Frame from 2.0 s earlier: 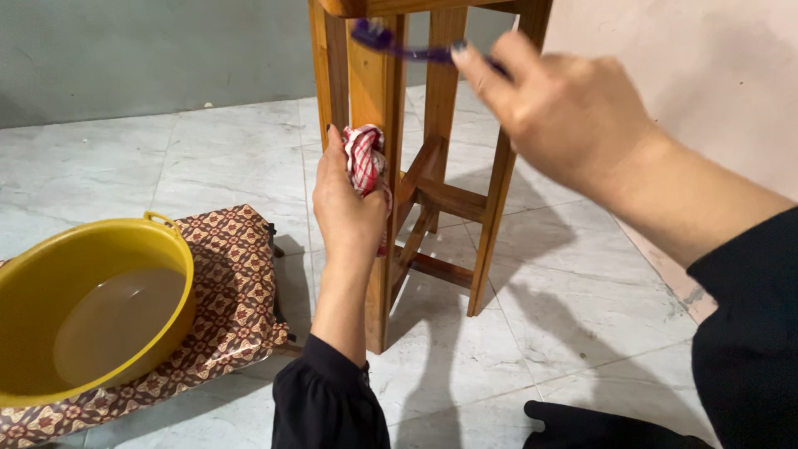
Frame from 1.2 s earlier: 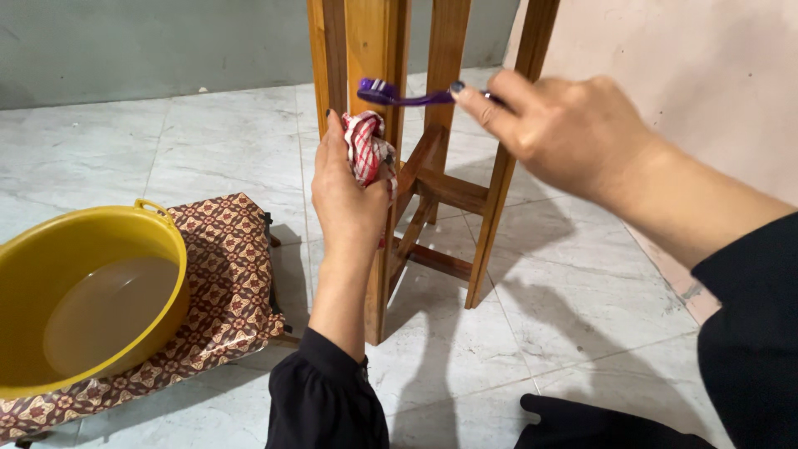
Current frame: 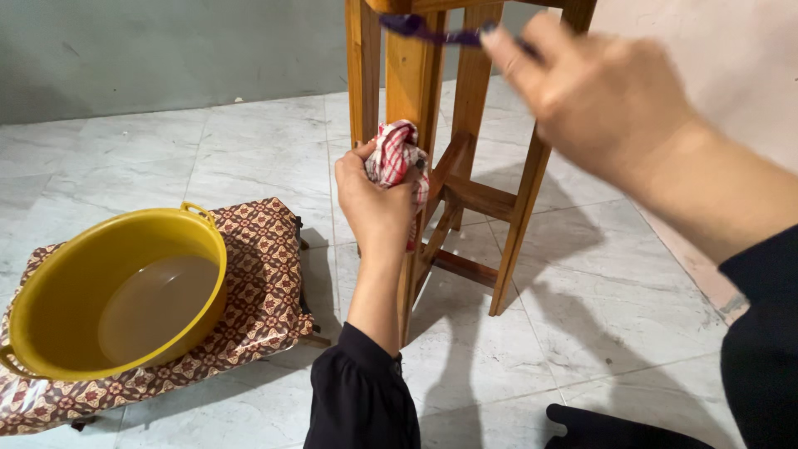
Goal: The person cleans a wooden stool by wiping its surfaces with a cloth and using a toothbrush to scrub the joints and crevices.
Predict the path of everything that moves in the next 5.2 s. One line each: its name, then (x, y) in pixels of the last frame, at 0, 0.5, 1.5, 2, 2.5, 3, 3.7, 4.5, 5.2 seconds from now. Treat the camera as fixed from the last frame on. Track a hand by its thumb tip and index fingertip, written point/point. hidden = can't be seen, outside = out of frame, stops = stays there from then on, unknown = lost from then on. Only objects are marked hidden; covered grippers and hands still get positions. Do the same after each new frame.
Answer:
purple toothbrush: (461, 37) (509, 132) (540, 114) (556, 111) (549, 115) (542, 121) (468, 149) (438, 184) (440, 166)
red and white checked cloth: (398, 157) (386, 135) (390, 110) (403, 81) (406, 123) (403, 94) (400, 209) (402, 222) (398, 219)
left hand: (415, 166)/(375, 145) (408, 137)/(359, 133) (406, 106)/(358, 85) (419, 75)/(362, 36) (392, 135)/(383, 81) (394, 110)/(375, 60) (409, 218)/(374, 185) (375, 203)/(392, 207) (411, 225)/(386, 192)
right hand: (535, 67)/(499, 41) (545, 173)/(522, 140) (569, 154)/(561, 121) (584, 149)/(579, 111) (576, 154)/(569, 122) (572, 158)/(562, 121) (512, 175)/(489, 145) (490, 199)/(456, 188) (483, 191)/(454, 176)

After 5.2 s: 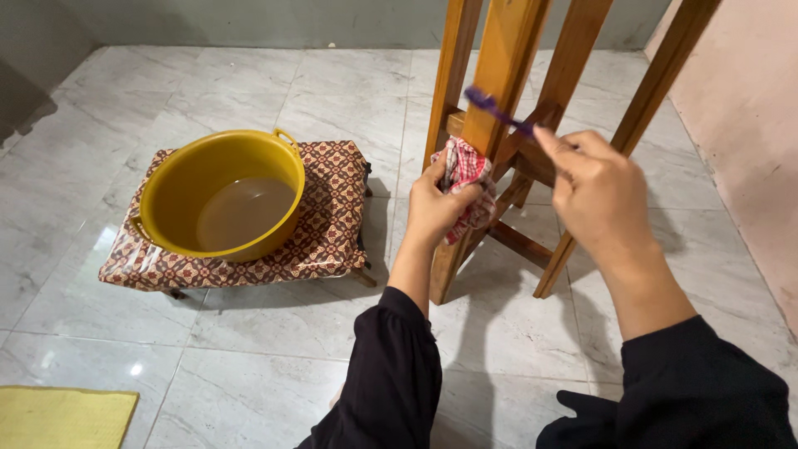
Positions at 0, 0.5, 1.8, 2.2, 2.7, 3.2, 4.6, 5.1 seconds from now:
purple toothbrush: (520, 126) (505, 145) (516, 137) (543, 114) (540, 117) (547, 115) (607, 106) (683, 81)
red and white checked cloth: (465, 178) (465, 184) (463, 191) (467, 190) (462, 196) (463, 198) (465, 102) (464, 101)
left hand: (478, 185)/(458, 150) (468, 185)/(452, 152) (465, 186)/(455, 158) (465, 185)/(456, 158) (462, 187)/(454, 157) (463, 187)/(453, 159) (460, 90)/(444, 45) (462, 88)/(458, 44)
right hand: (561, 158)/(533, 138) (552, 171)/(518, 153) (563, 162)/(531, 147) (589, 147)/(557, 128) (588, 148)/(555, 130) (592, 143)/(560, 135) (646, 150)/(623, 115) (721, 129)/(710, 90)

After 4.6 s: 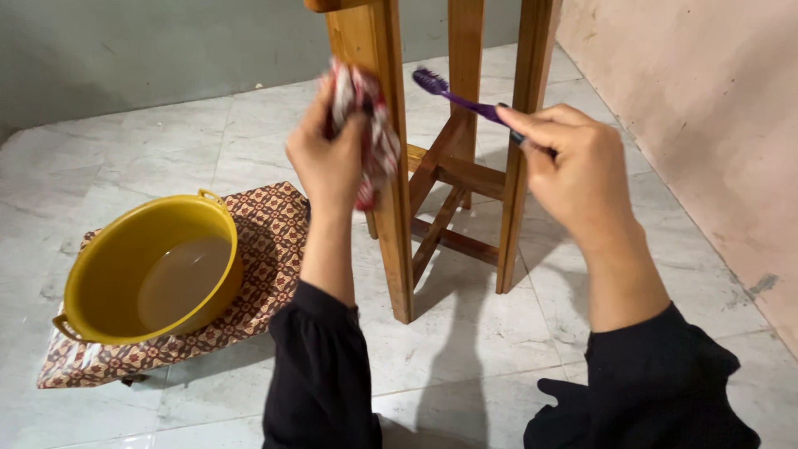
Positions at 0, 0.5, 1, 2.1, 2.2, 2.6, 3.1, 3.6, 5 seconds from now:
purple toothbrush: (484, 111) (540, 78) (512, 97) (509, 100) (508, 100) (502, 107) (491, 110) (493, 106) (489, 113)
red and white checked cloth: (364, 125) (363, 124) (382, 215) (360, 175) (361, 176) (374, 219) (391, 239) (378, 193) (319, 165)
left hand: (356, 114)/(330, 75) (357, 112)/(344, 71) (381, 211)/(371, 184) (359, 178)/(341, 140) (363, 182)/(341, 146) (378, 225)/(357, 192) (392, 251)/(360, 211) (401, 215)/(358, 157) (340, 178)/(303, 147)
right hand: (528, 144)/(497, 117) (585, 116)/(562, 84) (556, 127)/(531, 99) (551, 131)/(529, 98) (549, 129)/(526, 98) (545, 136)/(519, 106) (536, 138)/(508, 109) (537, 133)/(511, 105) (532, 140)/(508, 113)

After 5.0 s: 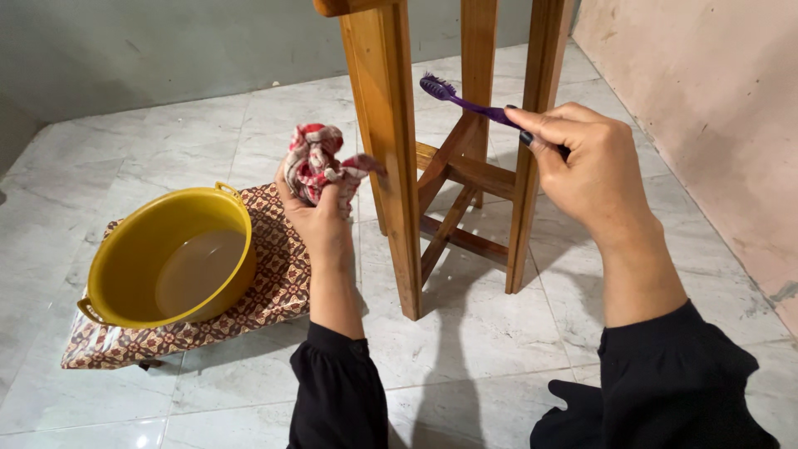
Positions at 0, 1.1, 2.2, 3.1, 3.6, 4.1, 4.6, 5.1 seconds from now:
purple toothbrush: (491, 114) (437, 164) (422, 215) (421, 236) (418, 238) (416, 234) (418, 248) (419, 251)
red and white checked cloth: (322, 165) (387, 238) (387, 235) (395, 244) stops
left hand: (343, 177)/(306, 147) (403, 258)/(374, 217) (400, 244)/(378, 214) (389, 244)/(383, 216) stops
right hand: (535, 141)/(510, 113) (485, 180)/(451, 164) (469, 245)/(438, 224) (473, 264)/(435, 237) (461, 266)/(430, 236) (454, 266)/(428, 235) (460, 268)/(427, 242) (460, 269)/(426, 245)

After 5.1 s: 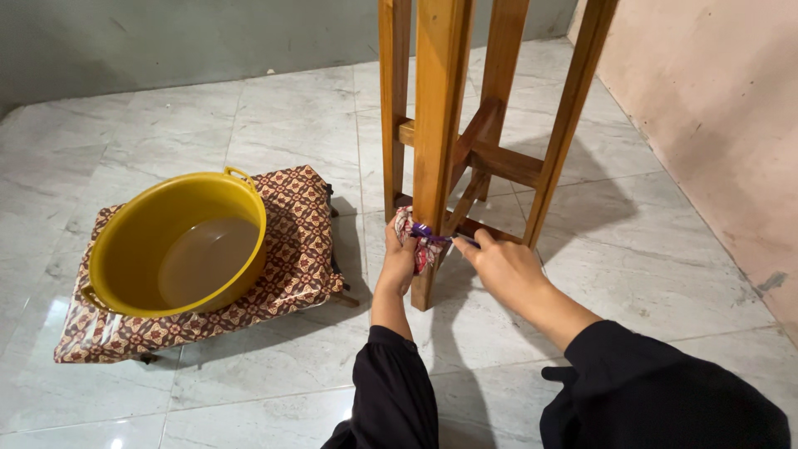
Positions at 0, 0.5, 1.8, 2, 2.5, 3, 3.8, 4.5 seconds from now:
purple toothbrush: (448, 239) (447, 230) (466, 201) (458, 225) (457, 212) (470, 186) (539, 179) (531, 182)
red and white checked cloth: (416, 241) (413, 237) (414, 235) (408, 228) (416, 214) (414, 213) (407, 123) (409, 244)
left hand: (415, 236)/(404, 212) (413, 237)/(385, 215) (412, 236)/(390, 208) (413, 232)/(385, 202) (434, 236)/(390, 185) (422, 228)/(390, 186) (422, 145)/(392, 98) (425, 250)/(389, 238)
right hand: (489, 257)/(455, 234) (494, 250)/(457, 227) (519, 220)/(481, 210) (509, 235)/(471, 221) (508, 230)/(472, 212) (523, 217)/(487, 188) (589, 217)/(558, 184) (585, 216)/(551, 186)

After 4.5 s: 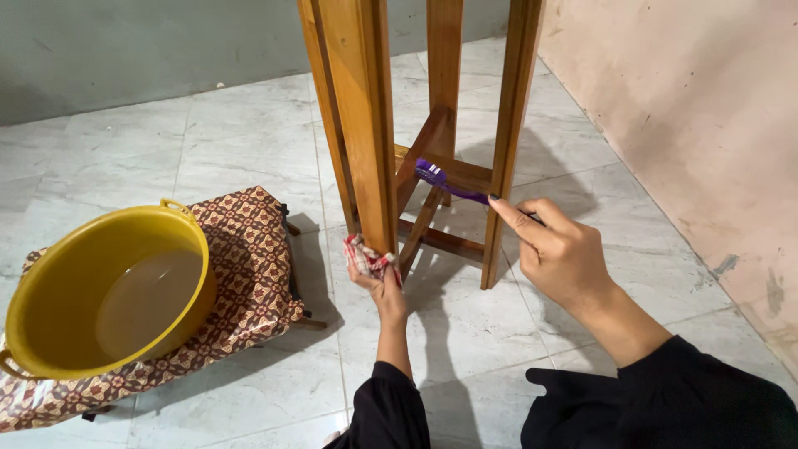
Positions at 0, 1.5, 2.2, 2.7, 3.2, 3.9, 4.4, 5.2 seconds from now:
purple toothbrush: (474, 197) (417, 99) (419, 148) (425, 177) (427, 176) (432, 218) (436, 195) (430, 230)
red and white checked cloth: (370, 259) (348, 167) stops
left hand: (387, 264)/(349, 255) (374, 203)/(324, 139) (360, 198)/(330, 137) (360, 199)/(331, 132) stops
right hand: (531, 228)/(492, 201) (443, 152)/(431, 106) (440, 193)/(427, 153) (458, 219)/(437, 191) (475, 214)/(444, 187) (483, 232)/(445, 217) (489, 208)/(449, 199) (466, 219)/(439, 223)

